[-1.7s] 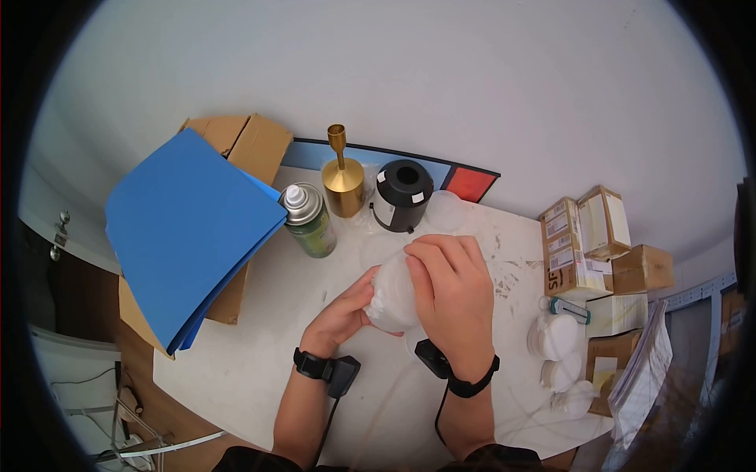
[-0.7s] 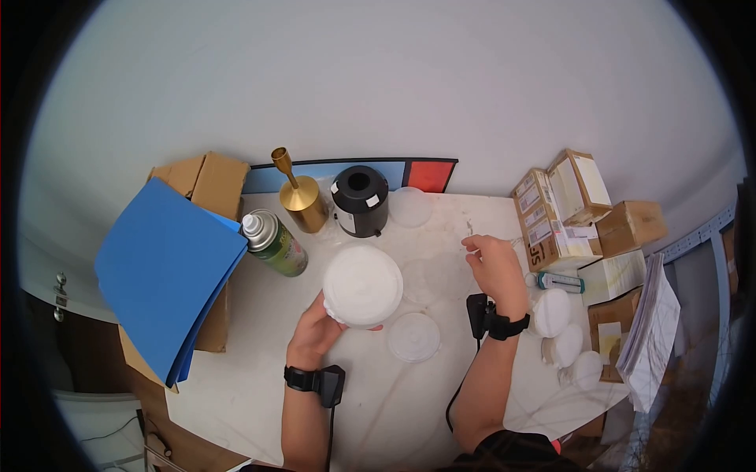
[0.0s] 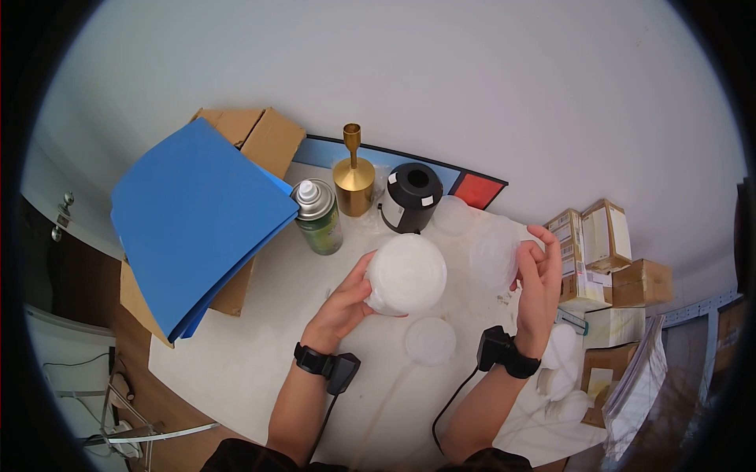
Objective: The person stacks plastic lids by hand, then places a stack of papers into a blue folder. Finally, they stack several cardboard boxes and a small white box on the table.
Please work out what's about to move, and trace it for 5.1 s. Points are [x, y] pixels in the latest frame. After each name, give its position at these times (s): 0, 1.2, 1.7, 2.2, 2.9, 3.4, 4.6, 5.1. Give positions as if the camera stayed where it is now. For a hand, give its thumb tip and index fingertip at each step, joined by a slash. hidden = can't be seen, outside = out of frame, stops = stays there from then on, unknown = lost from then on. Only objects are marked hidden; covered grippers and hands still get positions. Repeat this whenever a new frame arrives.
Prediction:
stack of translucent plastic lids: [405, 275] [395, 268] [397, 266] [385, 280] [383, 263] [390, 264] [365, 250] [374, 254]
translucent plastic lid: [496, 257] [410, 254] [401, 259] hidden hidden hidden hidden hidden
translucent plastic lid: [452, 216] [452, 216] [452, 216] [452, 216] [452, 215] [449, 258] [431, 281] [464, 248]
left hand: [368, 278]/[390, 250] [367, 283]/[373, 238] [367, 284]/[367, 236] [380, 291]/[375, 238] [350, 283]/[361, 236] [355, 282]/[366, 235] [339, 270]/[358, 237] [346, 276]/[363, 237]
right hand: [521, 249]/[528, 231] [413, 273]/[445, 225] [402, 277]/[438, 238] [381, 274]/[390, 227] [475, 214]/[479, 214] [474, 256]/[480, 257] [457, 271]/[461, 270] [480, 258]/[484, 260]

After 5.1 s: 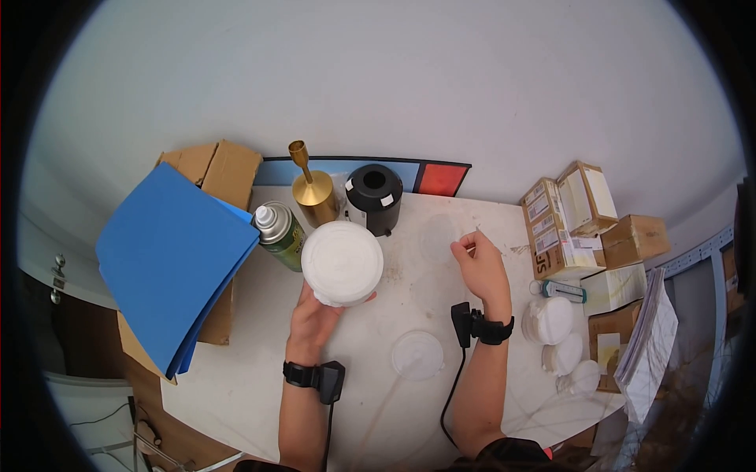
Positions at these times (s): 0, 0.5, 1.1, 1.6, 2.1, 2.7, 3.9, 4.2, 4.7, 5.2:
stack of translucent plastic lids: [341, 263] [347, 263] [360, 269] [375, 304] [382, 307] [373, 309] [365, 305] [309, 328] [321, 273] [357, 275]
translucent plastic lid: [437, 240] [440, 240] [445, 239] [399, 305] [389, 307] [378, 306] hidden hidden hidden hidden
translucent plastic lid: [435, 295] [435, 295] [435, 295] hidden hidden hidden hidden hidden [425, 270] [424, 271]
left hand: [316, 290]/[330, 248] [320, 287]/[334, 246] [329, 291]/[340, 246] [338, 313]/[366, 268] [345, 310]/[374, 269] [349, 307]/[376, 270] [346, 309]/[361, 271] [279, 294]/[335, 271] [295, 283]/[327, 260] [321, 283]/[347, 262]
right hand: [453, 247]/[459, 248] [461, 249]/[466, 251] [478, 233]/[478, 224] [421, 305]/[421, 283] [417, 277]/[399, 269] [392, 279]/[375, 264] [356, 294]/[352, 245] [396, 268]/[385, 251] [449, 278]/[448, 267] [421, 293]/[434, 248]

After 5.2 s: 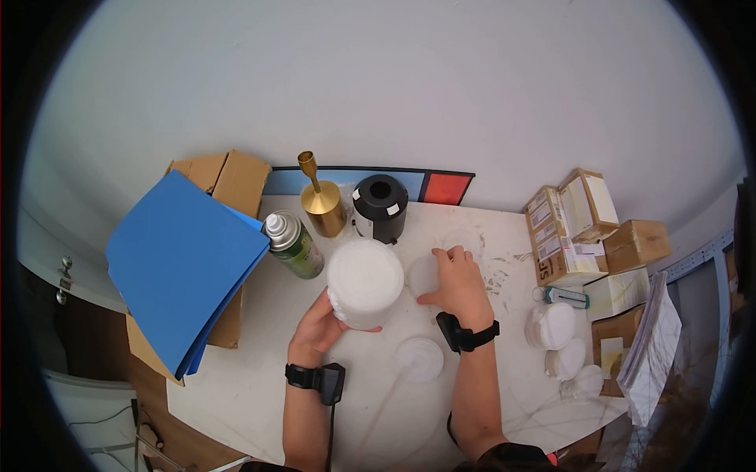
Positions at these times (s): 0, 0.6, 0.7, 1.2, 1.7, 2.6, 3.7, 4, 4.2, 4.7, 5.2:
stack of translucent plastic lids: [364, 282] [373, 282] [372, 283] [372, 281] [376, 283] [371, 282] [375, 286] [382, 286] [377, 287] [376, 283] [370, 283]
translucent plastic lid: [429, 278] [425, 287] [423, 287] [424, 289] [382, 269] [371, 275] hidden hidden hidden hidden hidden
translucent plastic lid: [464, 242] [464, 242] [464, 242] [464, 242] [464, 242] [464, 242] [465, 249] [459, 240] [383, 258] [377, 272] [374, 273]
left hand: [329, 289]/[354, 269] [337, 291]/[358, 268] [335, 290]/[356, 267] [336, 288]/[358, 266] [339, 289]/[363, 268] [344, 293]/[359, 264] [339, 299]/[358, 267] [344, 299]/[364, 267] [336, 295]/[362, 268] stops
right hand: [426, 300]/[438, 256] [431, 297]/[443, 270] [430, 294]/[442, 267] [434, 285]/[446, 276] [410, 294]/[425, 285] [358, 318]/[366, 275] [483, 252]/[489, 257] [489, 240]/[492, 233] [413, 281]/[414, 271] [409, 309]/[399, 302] [398, 317]/[390, 309]

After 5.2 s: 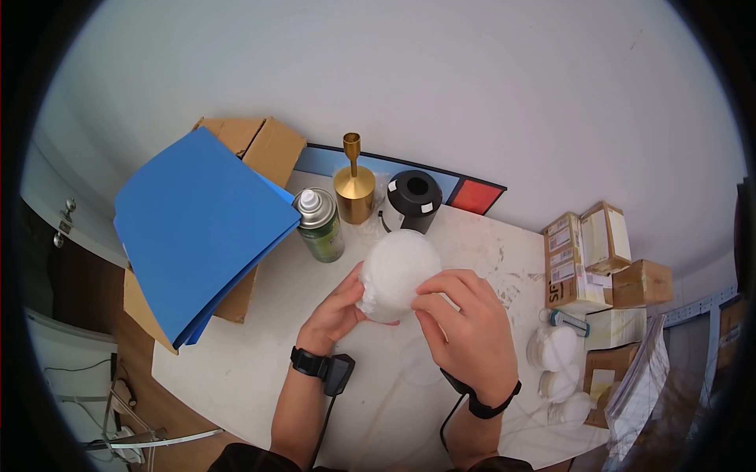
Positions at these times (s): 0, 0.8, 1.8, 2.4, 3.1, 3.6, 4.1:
stack of translucent plastic lids: [398, 277] [380, 292] [405, 283] [405, 293] [388, 291] [404, 279] [408, 283]
translucent plastic lid: hidden [462, 287] [484, 268] [430, 286] hidden hidden hidden
left hand: [359, 280]/[382, 260] [369, 301]/[377, 263] [370, 289]/[386, 259] [379, 296]/[391, 263] [378, 293]/[382, 262] [363, 290]/[388, 258] [372, 291]/[388, 257]
right hand: [425, 316]/[422, 307] [364, 305]/[376, 250] [510, 253]/[506, 256] [455, 259]/[458, 253] [374, 294]/[389, 240] [509, 321]/[515, 312] [502, 312]/[506, 312]

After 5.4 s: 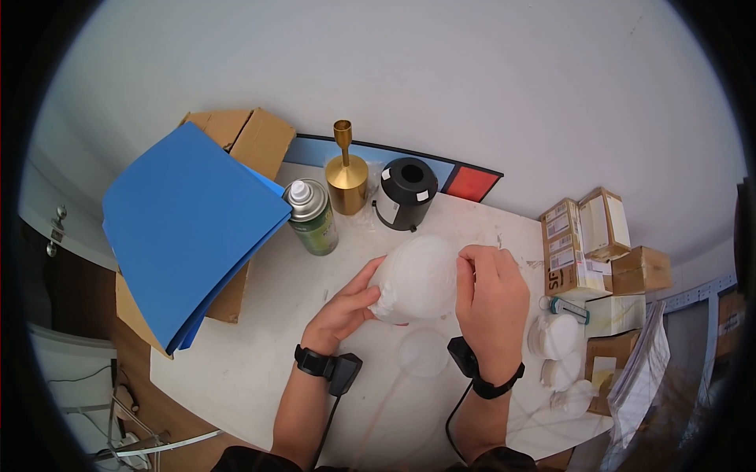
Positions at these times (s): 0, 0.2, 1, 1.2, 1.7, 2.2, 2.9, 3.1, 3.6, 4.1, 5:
stack of translucent plastic lids: [410, 283] [409, 280] [404, 266] [408, 269] [408, 269] [407, 268] [405, 266] [408, 268] [411, 270] [411, 287] [422, 301]
translucent plastic lid: [423, 353] [423, 353] [423, 353] [422, 354] [451, 320] [455, 290] [476, 276] [478, 275] [530, 279] [450, 298] [456, 299]
right hand: [465, 261]/[469, 256] [461, 267]/[467, 254] [462, 324]/[464, 308] [445, 344]/[445, 333] [475, 312]/[479, 308] [478, 292]/[482, 294] [483, 285]/[480, 278] [487, 289]/[482, 278] [516, 281]/[516, 274] [485, 290]/[475, 268] [465, 279]/[463, 253]

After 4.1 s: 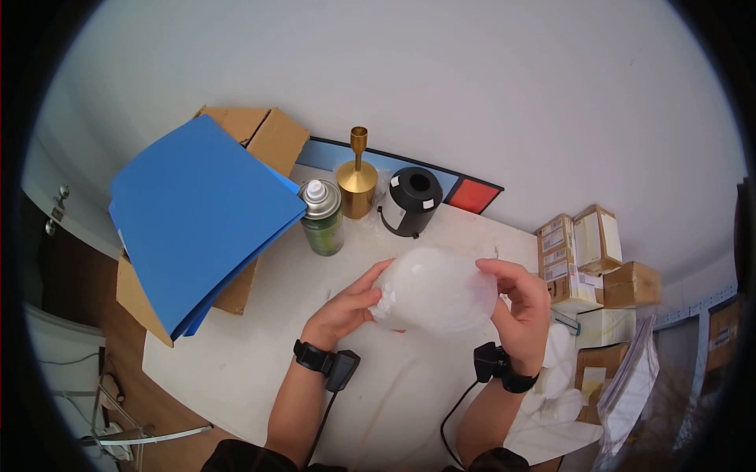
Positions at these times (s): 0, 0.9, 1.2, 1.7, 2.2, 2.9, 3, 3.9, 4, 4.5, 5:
stack of translucent plastic lids: [413, 289] [423, 303] [420, 297] [408, 295] [420, 273] [418, 273] [417, 271] [423, 293] [422, 294] [420, 294] [398, 265]
translucent plastic lid: hidden hidden hidden hidden [456, 308] [457, 312] [466, 296] [453, 286] [450, 286] [440, 290] hidden
left hand: [380, 289]/[397, 263] [394, 299]/[410, 271] [391, 295]/[407, 270] [388, 293]/[402, 263] [385, 282]/[395, 249] [383, 279]/[394, 250] [382, 278]/[393, 250] [392, 289]/[409, 267] [391, 289]/[409, 269] [392, 293]/[405, 262] [369, 276]/[388, 250]
right hand: [486, 291]/[477, 270] [468, 280]/[467, 256] [457, 277]/[458, 247] [444, 281]/[436, 240] [474, 296]/[475, 288] [474, 297]/[476, 291] [490, 288]/[490, 280] [465, 277]/[477, 271] [463, 276]/[474, 271] [435, 295]/[441, 249] [480, 261]/[486, 249]

